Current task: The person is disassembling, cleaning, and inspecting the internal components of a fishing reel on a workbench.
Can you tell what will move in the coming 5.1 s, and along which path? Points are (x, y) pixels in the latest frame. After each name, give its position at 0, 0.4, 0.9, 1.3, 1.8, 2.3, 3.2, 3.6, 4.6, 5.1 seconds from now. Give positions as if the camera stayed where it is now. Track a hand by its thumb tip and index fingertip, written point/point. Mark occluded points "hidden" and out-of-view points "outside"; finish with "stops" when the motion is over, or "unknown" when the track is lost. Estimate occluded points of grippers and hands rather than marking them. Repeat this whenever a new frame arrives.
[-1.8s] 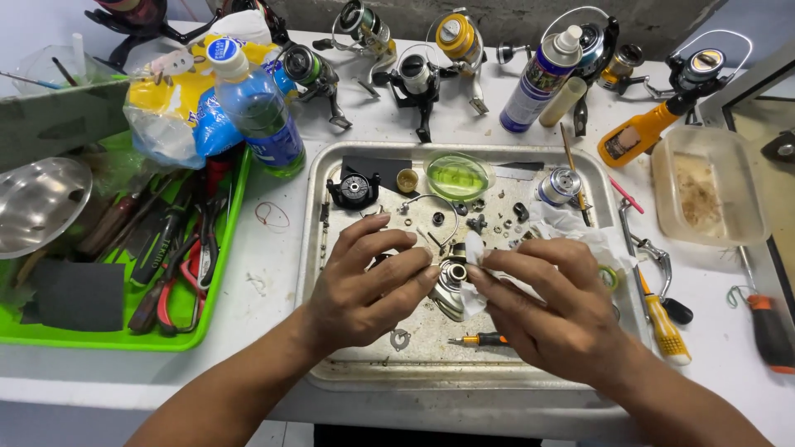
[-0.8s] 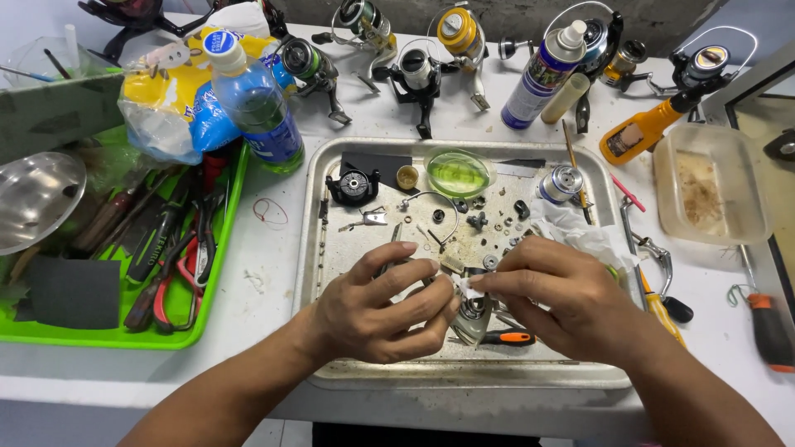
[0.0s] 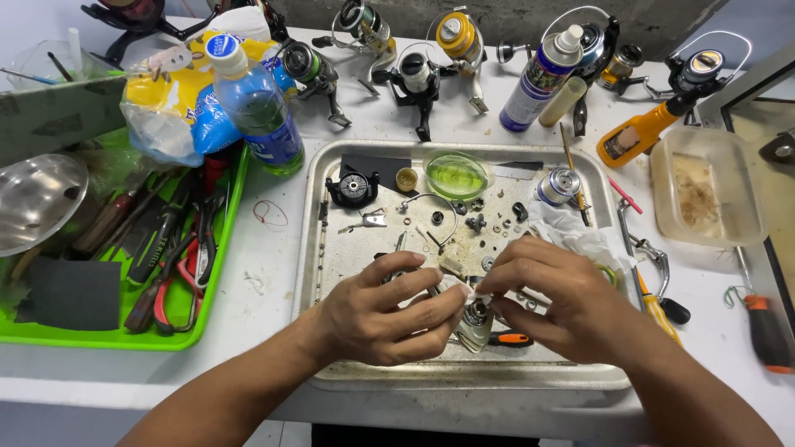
silver fishing reel body: (473, 323) (472, 321) (470, 298) (471, 299) (470, 274) (475, 278) (476, 215) (473, 204) (478, 215) (486, 240)
small white tissue piece: (465, 292) (458, 291) (459, 265) (479, 265) (445, 292) (466, 296) (447, 245) (447, 232) (457, 235) (503, 214)
left hand: (462, 311)/(445, 318) (459, 318)/(457, 308) (443, 299)/(455, 291) (443, 295)/(454, 294) (433, 290)/(457, 321) (371, 307)/(444, 229) (443, 281)/(451, 224) (431, 266)/(443, 216) (416, 259)/(447, 222) (429, 282)/(463, 246)
right hand: (489, 302)/(484, 294) (486, 298)/(475, 297) (486, 293)/(476, 271) (497, 286)/(490, 280) (451, 331)/(453, 301) (488, 308)/(477, 298) (476, 276)/(456, 246) (490, 261)/(459, 230) (493, 263)/(479, 235) (519, 236)/(498, 216)

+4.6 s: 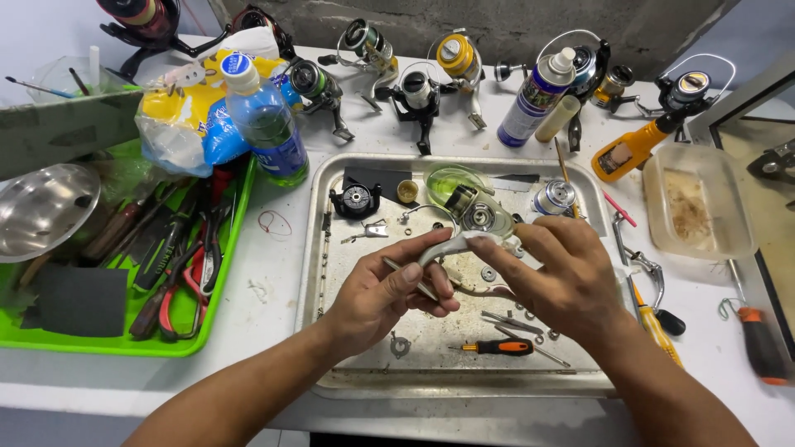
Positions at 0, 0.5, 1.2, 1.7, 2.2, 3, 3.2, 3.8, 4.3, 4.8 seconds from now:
silver fishing reel body: (477, 223) (485, 248) (481, 237) (485, 249) (479, 233) (485, 256) (486, 252) (484, 241) (478, 234) (462, 255)
small white tissue piece: (457, 243) (501, 223) (514, 219) (506, 221) (531, 228) (511, 217) (522, 220) (542, 230) (532, 210) (480, 244)
left hand: (417, 265)/(448, 231) (431, 287)/(463, 253) (425, 278)/(454, 241) (427, 287)/(459, 251) (415, 269)/(447, 233) (427, 285)/(457, 241) (427, 284)/(457, 239) (429, 286)/(460, 244) (425, 275)/(442, 224) (440, 291)/(452, 281)
right hand: (491, 271)/(479, 243) (516, 244)/(496, 225) (507, 247)/(504, 224) (502, 260)/(498, 227) (534, 244)/(532, 241) (503, 282)/(518, 232) (503, 278)/(525, 234) (514, 261)/(533, 237) (520, 246)/(532, 217) (510, 257)/(491, 243)

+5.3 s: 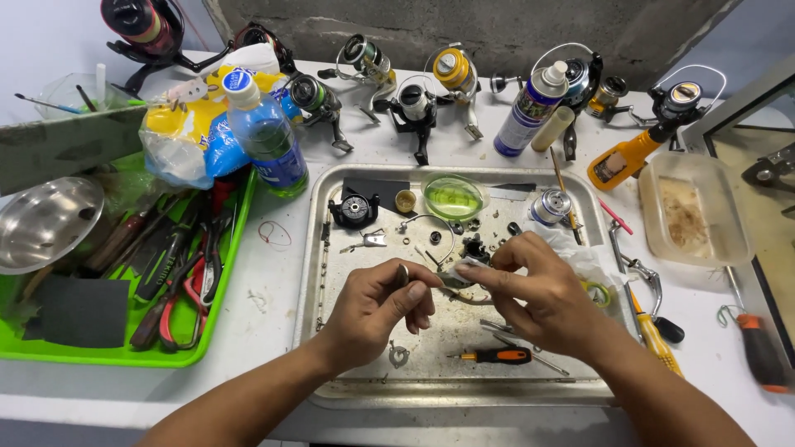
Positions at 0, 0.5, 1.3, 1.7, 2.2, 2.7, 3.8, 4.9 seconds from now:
silver fishing reel body: (460, 271) (461, 264) (459, 255) (454, 273) (467, 274) (466, 320) (456, 290) (452, 268)
small white tissue piece: (462, 272) (484, 273) (445, 270) (454, 263) (517, 218) (460, 306) (471, 268) (463, 268)
left hand: (421, 288)/(438, 288) (419, 294)/(436, 289) (438, 301)/(442, 298) (409, 283)/(425, 290) (408, 292)/(421, 301) (399, 304)/(405, 321) (382, 265)/(385, 284) (374, 237)/(393, 256)
right hand: (492, 281)/(462, 266) (517, 270)/(491, 262) (478, 281)/(450, 265) (492, 265)/(453, 256) (545, 239)/(527, 217) (497, 363)/(465, 304) (464, 316)/(482, 282) (492, 281)/(468, 266)

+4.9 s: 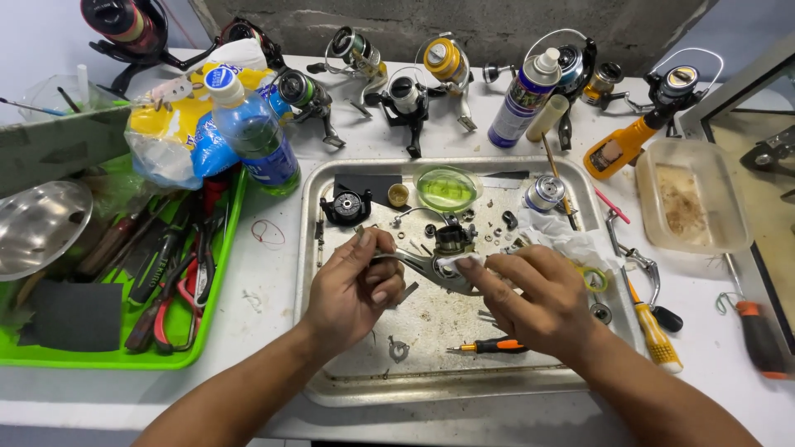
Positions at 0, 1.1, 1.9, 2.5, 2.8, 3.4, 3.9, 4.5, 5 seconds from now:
silver fishing reel body: (447, 263) (436, 257) (429, 256) (409, 274) (358, 297) (421, 341) (373, 261) (337, 316) (337, 278)
small white tissue piece: (457, 263) (467, 242) (465, 260) (451, 249) (464, 251) (458, 288) (511, 219) (477, 243) (480, 248)
left hand: (367, 234)/(388, 252) (363, 234)/(384, 246) (357, 233)/(385, 246) (354, 234)/(381, 257) (371, 240)/(397, 260) (403, 261)/(429, 279) (315, 191)/(345, 208) (369, 258)/(354, 270) (364, 272)/(352, 275)
right hand: (487, 276)/(463, 261) (466, 281)/(467, 253) (471, 286)/(461, 266) (472, 281)/(461, 245) (477, 277)/(479, 260) (478, 283)/(467, 272) (525, 218)/(526, 188) (496, 241)/(498, 249) (503, 250)/(492, 231)

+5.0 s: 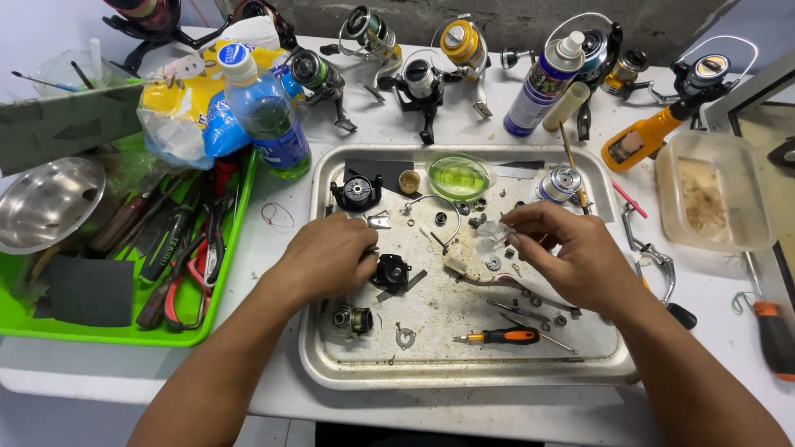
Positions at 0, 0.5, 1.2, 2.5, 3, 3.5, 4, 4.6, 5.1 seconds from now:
small white tissue piece: (492, 238) (463, 295) (446, 281) (449, 290) (467, 295) (470, 290) hidden hidden (458, 296)
black reel side cover: (390, 272) (396, 271) (407, 274) (428, 269) (453, 298) (449, 296) (448, 303) (452, 298) (451, 284)
left hand: (373, 259)/(360, 261) (428, 270)/(444, 264) (449, 289)/(438, 290) (447, 295)/(435, 249) (441, 286)/(454, 263) (430, 293)/(461, 264) (438, 291)/(465, 276) (446, 291)/(468, 269) (456, 314)/(461, 259)
right hand: (515, 241)/(505, 221) (476, 280)/(472, 276) (444, 300)/(447, 277) (457, 290)/(451, 285) (471, 295)/(469, 289) (481, 300)/(484, 293) (458, 313)/(456, 294) (465, 294)/(451, 287) (454, 297)/(456, 287)

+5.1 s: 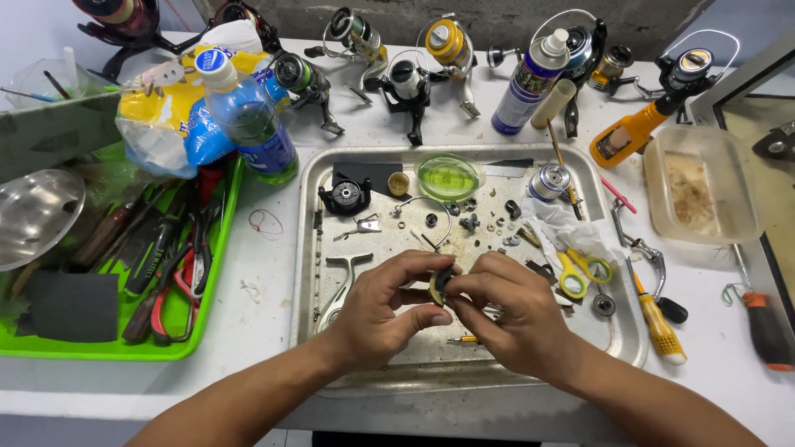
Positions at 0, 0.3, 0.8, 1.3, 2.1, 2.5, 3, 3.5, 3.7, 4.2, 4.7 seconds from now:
small white tissue piece: (450, 299) (451, 293) (453, 284) (482, 258) (455, 289) (442, 286) (441, 285) (450, 281) (449, 277) hidden hidden
black reel side cover: (442, 287) (441, 308) (430, 293) (421, 275) (437, 293) (442, 294) (441, 296) (441, 305) (440, 303) (445, 280) (437, 297)
left hand: (448, 317)/(451, 261) (452, 323)/(451, 287) (438, 308)/(448, 312) (397, 258)/(428, 232) (420, 289)/(449, 255) (431, 293)/(447, 259) (432, 281)/(451, 262) (436, 283)/(456, 272) (435, 283)/(460, 267) (445, 306)/(447, 246) (453, 329)/(431, 267)
right hand: (446, 299)/(447, 289) (450, 305)/(442, 300) (461, 282)/(457, 281) (494, 262)/(494, 256) (477, 300)/(472, 285) (459, 291)/(453, 278) (454, 295)/(450, 283) (461, 302)/(454, 285) (457, 303)/(450, 287) (446, 305)/(447, 298) (451, 299)/(445, 297)

